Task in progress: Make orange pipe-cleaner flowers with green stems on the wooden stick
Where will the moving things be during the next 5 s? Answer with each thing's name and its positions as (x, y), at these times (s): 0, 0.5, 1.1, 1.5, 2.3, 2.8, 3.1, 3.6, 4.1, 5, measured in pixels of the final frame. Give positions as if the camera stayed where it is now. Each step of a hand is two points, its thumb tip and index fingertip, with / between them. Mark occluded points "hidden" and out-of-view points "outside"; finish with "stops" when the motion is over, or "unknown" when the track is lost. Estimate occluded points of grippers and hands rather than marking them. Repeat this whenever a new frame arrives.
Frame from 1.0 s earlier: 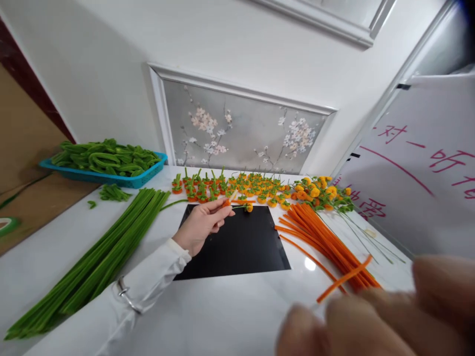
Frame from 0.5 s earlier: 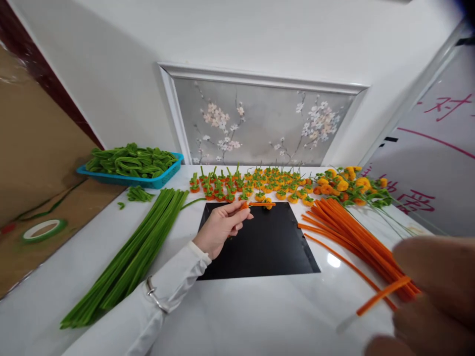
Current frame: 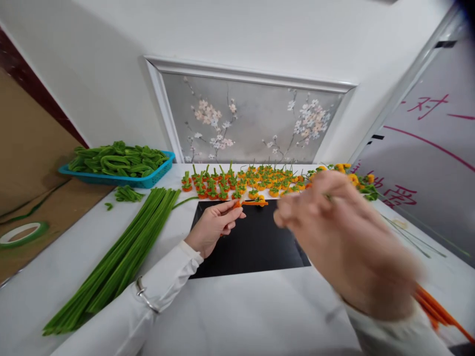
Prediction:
wooden stick: (235, 207) (239, 206) (246, 217) (250, 224) (247, 218) (247, 218) hidden hidden hidden (242, 232)
orange pipe cleaner: (243, 204) (244, 208) (251, 222) (252, 222) (248, 218) (248, 218) (249, 226) (256, 225) (255, 231) (247, 220)
left hand: (244, 210)/(246, 207) (246, 211)/(248, 212) (252, 224)/(256, 225) (253, 224)/(258, 225) (252, 220)/(255, 210) (245, 221)/(253, 214) (251, 225)/(255, 228) (258, 229)/(263, 230) (255, 232)/(258, 240) (253, 218)/(253, 229)
right hand: (302, 215)/(289, 203) (258, 217)/(255, 219) (258, 214)/(252, 216) (260, 210)/(258, 213) (260, 225)/(261, 237) (255, 223)/(256, 225) (255, 220)/(254, 224) (259, 215)/(261, 224) (256, 221)/(267, 233) (260, 220)/(257, 198)

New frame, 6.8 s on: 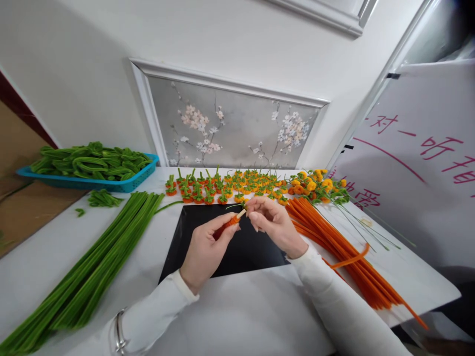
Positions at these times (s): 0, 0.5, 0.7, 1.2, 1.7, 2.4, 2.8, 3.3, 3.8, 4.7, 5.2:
wooden stick: (230, 223) (231, 227) (233, 223) (226, 224) (230, 223) (231, 230) (230, 227) (232, 228) (233, 228) (238, 228) (245, 222)
orange pipe cleaner: (229, 223) (231, 227) (234, 222) (227, 224) (231, 223) (232, 229) (229, 227) (230, 228) (231, 228) (231, 230) (219, 228)
left hand: (237, 226)/(242, 217) (241, 233)/(242, 213) (237, 230)/(240, 214) (229, 235)/(235, 222) (223, 227)/(230, 213) (229, 230)/(232, 233) (225, 229)/(233, 233) (227, 229)/(235, 229) (226, 230)/(232, 226) (233, 238)/(234, 230) (226, 227)/(225, 234)
right hand: (251, 216)/(247, 207) (247, 214)/(247, 217) (253, 209)/(253, 211) (249, 219)/(244, 219) (247, 222)/(244, 220) (235, 229)/(233, 232) (236, 228)/(233, 228) (240, 226)/(233, 229) (241, 225)/(237, 230) (246, 224)/(242, 231) (262, 217)/(259, 223)

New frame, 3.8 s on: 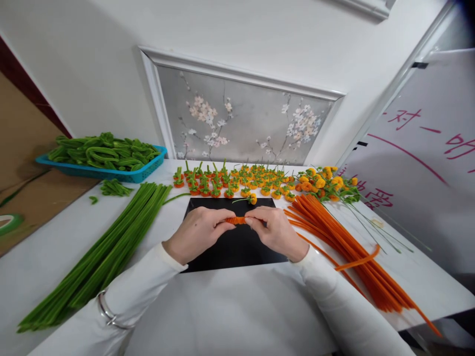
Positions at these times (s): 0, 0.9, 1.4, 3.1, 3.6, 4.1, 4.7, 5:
wooden stick: (239, 221) (244, 221) (250, 215) stops
orange pipe cleaner: (237, 221) (237, 223) (225, 220) hidden hidden hidden (216, 216) (220, 220)
green pipe cleaner: hidden hidden hidden hidden hidden (140, 218) (281, 216) (283, 222)
left hand: (232, 223)/(238, 219) (239, 231)/(240, 223) (232, 220)/(231, 226) unknown
right hand: (247, 218)/(243, 223) (252, 217)/(247, 224) (268, 211)/(265, 217) (99, 275)/(86, 284) (62, 293)/(70, 293) (109, 288)/(108, 289) (260, 216)/(250, 212) (257, 219)/(248, 216)

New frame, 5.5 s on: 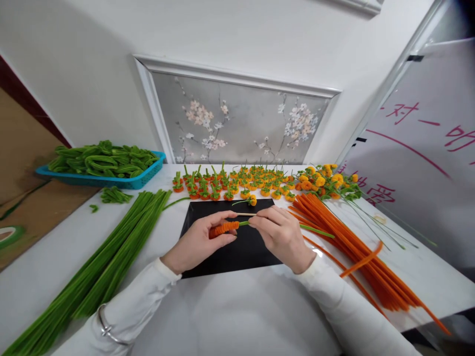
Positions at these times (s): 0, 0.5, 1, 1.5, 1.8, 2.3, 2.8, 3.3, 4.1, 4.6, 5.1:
orange pipe cleaner: (224, 228) (229, 232) (227, 232) (231, 227) (232, 228) (231, 229) (230, 229) (236, 221) (233, 231) (237, 237) (232, 240)
green pipe cleaner: (286, 224) (294, 229) (280, 220) (275, 223) (271, 222) (261, 226) (255, 225) (261, 219) (260, 220) (251, 229) (255, 224)
left hand: (235, 234)/(239, 218) (235, 236)/(242, 232) (234, 236)/(240, 231) (234, 234)/(236, 221) (233, 232)/(236, 224) (231, 233)/(238, 227) (230, 232)/(235, 226) (231, 230)/(232, 215) (220, 216)/(230, 218) (241, 233)/(238, 245) (231, 235)/(242, 242)
right hand: (256, 222)/(249, 224) (250, 228)/(243, 230) (255, 226)/(253, 228) (257, 223)/(254, 223) (259, 222)/(253, 221) (252, 228)/(245, 225) (259, 225)/(257, 227) (263, 220)/(260, 221) (262, 220)/(256, 222) (254, 228)/(250, 232) (260, 223)/(253, 227)

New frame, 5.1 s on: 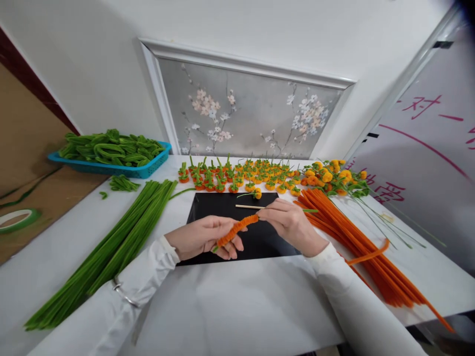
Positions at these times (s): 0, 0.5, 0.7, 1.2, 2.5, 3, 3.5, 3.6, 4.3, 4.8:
orange pipe cleaner: (236, 229) (244, 229) (239, 226) hidden (222, 219) (226, 204) (232, 209) (232, 208) (225, 200) (224, 199)
green pipe cleaner: (260, 216) (262, 218) (258, 222) (253, 224) (245, 206) (242, 193) (248, 205) (250, 205) (243, 197) (243, 196)
left hand: (235, 224)/(245, 233) (238, 247)/(248, 227) (245, 236)/(250, 226) (252, 228)/(246, 241) (227, 214)/(237, 200) (228, 214)/(230, 193) (238, 216)/(241, 216) (233, 210)/(238, 206) (223, 204)/(225, 195) (222, 203)/(223, 196)
right hand: (264, 215)/(257, 219) (266, 216)/(256, 219) (261, 220)/(251, 219) (263, 216)/(259, 220) (280, 210)/(264, 213) (267, 217)/(254, 221) (261, 220)/(252, 215) (257, 223)/(251, 225) (253, 232)/(250, 237) (251, 231)/(247, 236)

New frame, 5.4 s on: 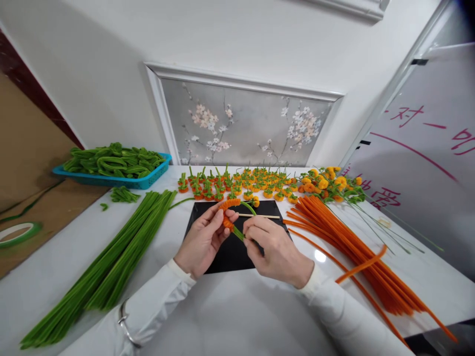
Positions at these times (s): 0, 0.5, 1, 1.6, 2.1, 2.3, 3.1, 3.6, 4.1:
left hand: (224, 212)/(227, 204) (228, 214)/(232, 210) (225, 213)/(228, 206) (229, 214)/(230, 206) (226, 214)/(227, 207) (225, 214)/(227, 209) (228, 218)/(229, 211) (227, 218)/(229, 214) (234, 218)/(232, 212)

